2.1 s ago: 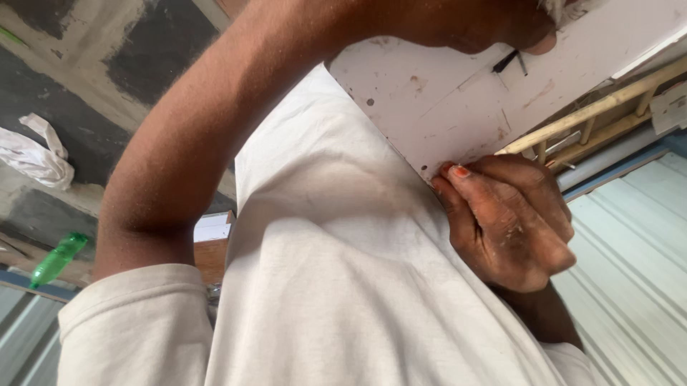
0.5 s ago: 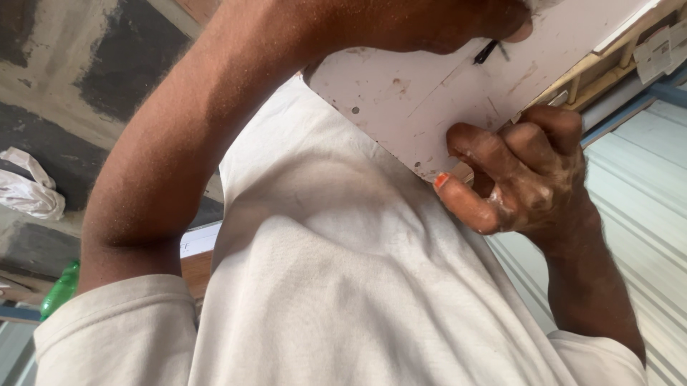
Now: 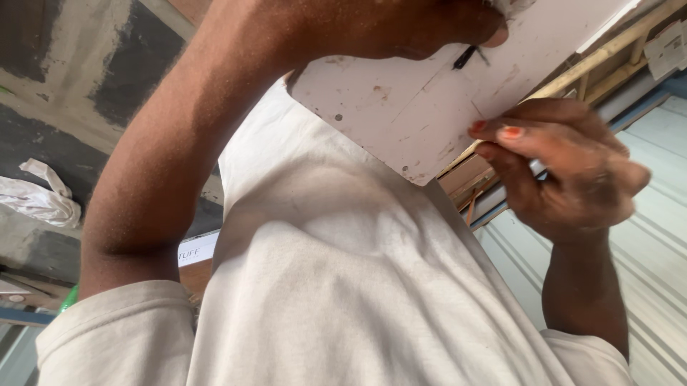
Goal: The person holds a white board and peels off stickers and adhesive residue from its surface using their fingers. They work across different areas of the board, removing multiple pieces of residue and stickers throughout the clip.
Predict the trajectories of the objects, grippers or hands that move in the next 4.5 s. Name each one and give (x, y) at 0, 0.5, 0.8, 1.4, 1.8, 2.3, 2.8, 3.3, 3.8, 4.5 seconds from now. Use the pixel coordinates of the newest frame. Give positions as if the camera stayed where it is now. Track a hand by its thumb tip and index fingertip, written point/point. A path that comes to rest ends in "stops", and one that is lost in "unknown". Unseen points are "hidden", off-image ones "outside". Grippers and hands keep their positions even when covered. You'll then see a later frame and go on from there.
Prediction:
crumpled wad of peeled sticker film: hidden hidden (536, 119) (510, 130) (507, 123) (505, 132) (501, 130) (494, 127) (531, 104) (543, 102)
right hand: (482, 140)/(503, 133) (548, 111)/(601, 105) (534, 127)/(584, 133) (505, 139)/(551, 137) (502, 138)/(546, 131) (499, 152)/(544, 142) (502, 148)/(553, 144) (446, 130)/(482, 130) (532, 110)/(599, 109) (552, 105)/(598, 112)

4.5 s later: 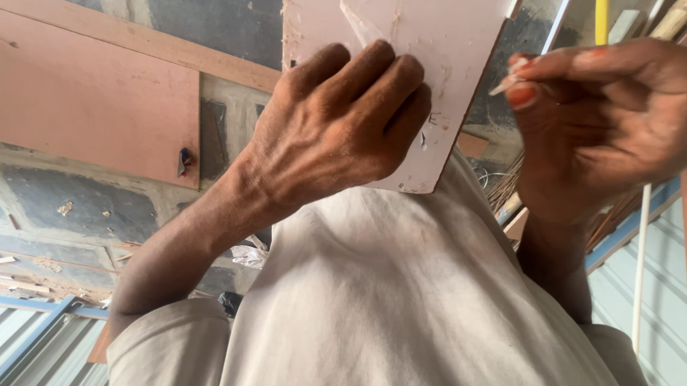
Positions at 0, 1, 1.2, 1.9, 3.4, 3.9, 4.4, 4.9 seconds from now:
crumpled wad of peeled sticker film: (510, 77) (430, 82) (416, 83) (424, 97) (453, 123) (450, 105) (449, 55) (496, 11)
left hand: (401, 93)/(397, 94) (452, 1)/(435, 2) (299, 70)/(293, 48) (402, 78)/(394, 73) (434, 89)/(433, 79) (433, 83)/(437, 74) (439, 55)/(457, 27) outside
right hand: (522, 75)/(586, 56) (398, 105)/(396, 114) (414, 55)/(426, 59) (456, 95)/(551, 77) (478, 106)/(529, 92) (478, 100)/(518, 76) (464, 83)/outside (470, 5)/outside

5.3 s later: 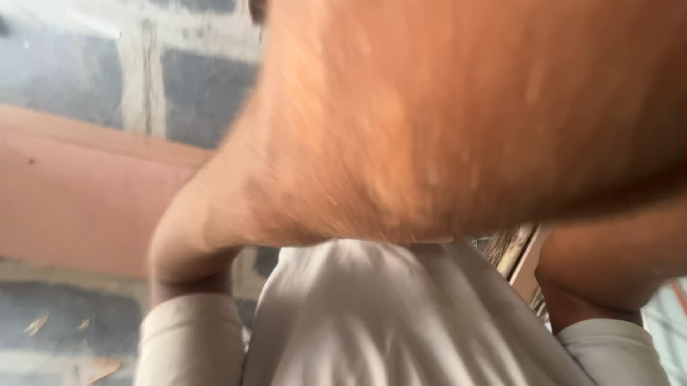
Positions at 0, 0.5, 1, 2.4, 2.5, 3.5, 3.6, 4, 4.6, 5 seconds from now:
crumpled wad of peeled sticker film: (468, 101) (470, 87) (404, 135) (406, 106) (408, 105) (398, 110) (393, 113) (399, 107) (399, 109) (389, 106)
left hand: (456, 83)/(463, 47) (381, 164)/(380, 155) (373, 144)/(383, 119) (346, 109)/(342, 101) (349, 93)/(342, 84) unknown
right hand: (530, 64)/(521, 55) (497, 81)/(496, 63) (401, 168)/(394, 129) (389, 115)/(403, 111) (385, 114)/(400, 111) (387, 104)/(391, 103) (388, 104)/(392, 99) (387, 105)/(390, 98) (389, 105)/(392, 99) (383, 91)/(394, 90)

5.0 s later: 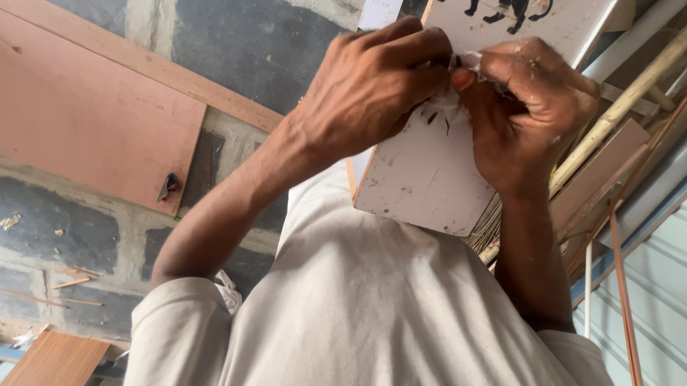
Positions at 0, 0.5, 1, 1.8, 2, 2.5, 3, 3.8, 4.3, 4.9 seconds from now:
crumpled wad of peeled sticker film: (459, 84) (474, 58) (505, 36) (481, 65) (475, 29) (487, 43) (491, 29) (521, 31) (632, 24) outside
left hand: (436, 81)/(443, 72) (459, 25)/(458, 23) (454, 76)/outside (483, 62)/(482, 54) (483, 44)/(479, 29) (495, 62)/(489, 45) (502, 40)/(499, 33) (495, 23)/outside outside (519, 48)/(547, 10)
right hand: (461, 65)/(472, 65) (480, 64)/(482, 45) (483, 41)/(516, 4) (468, 106)/(486, 95) (477, 81)/(485, 85) (566, 39)/(555, 38) (503, 92)/(551, 42) (511, 30)/(514, 24) outside (682, 84)/outside

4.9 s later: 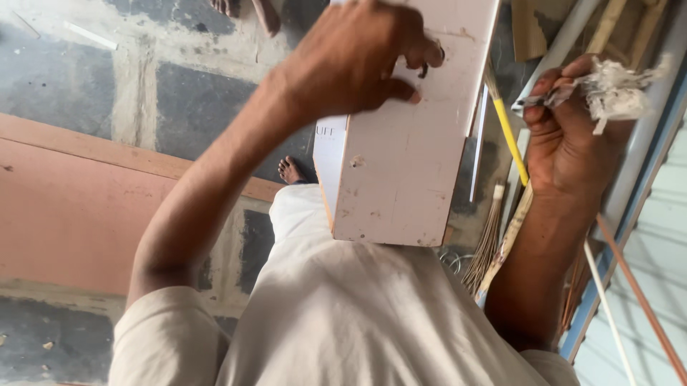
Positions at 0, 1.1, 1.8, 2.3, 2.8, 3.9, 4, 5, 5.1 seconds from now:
crumpled wad of peeled sticker film: (612, 91) (544, 83) (539, 92) (504, 95) (609, 113) (497, 189) (492, 212) hidden hidden
left hand: (425, 87)/(434, 59) (453, 72)/(455, 41) (442, 70)/(446, 65) (467, 80)/(508, 46) (470, 82)/(475, 60) (450, 50)/(459, 53) (438, 66)/(444, 61) (375, 77)/(390, 81) (303, 142)/(317, 148)
right hand: (555, 90)/(567, 85) (507, 89)/(543, 53) (510, 81)/(515, 78) (474, 87)/(494, 67) (559, 89)/(563, 79) (462, 174)/(461, 162) (462, 195)/(471, 184) (385, 219)/(419, 226) (328, 187)/(375, 192)

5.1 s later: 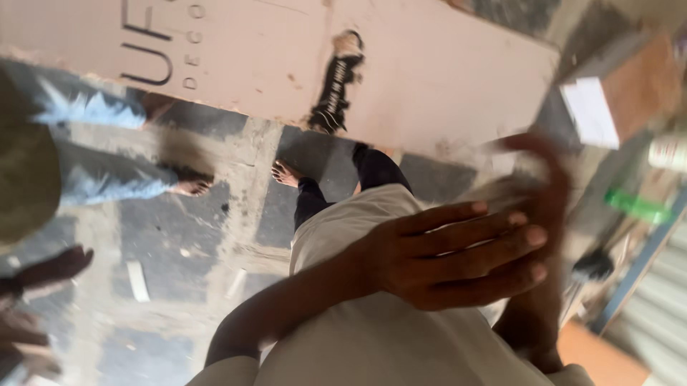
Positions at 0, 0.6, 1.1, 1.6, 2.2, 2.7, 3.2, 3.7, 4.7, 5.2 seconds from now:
left hand: (484, 249)/(507, 250) (419, 282)/(444, 274) (370, 249)/(384, 231) (328, 123)/(332, 123) (287, 207)/(297, 191) (299, 147)/(298, 126) (309, 110)/(313, 103) (306, 123)/(309, 115) (331, 118)/(324, 111) (342, 144)/(346, 127)
right hand: (506, 213)/(512, 154) (430, 242)/(408, 230) (435, 177)/(441, 179) (488, 210)/(472, 219) (428, 184)/(424, 180) (435, 106)/(427, 138) (424, 124)/(429, 152) (414, 133)/(427, 156) stops

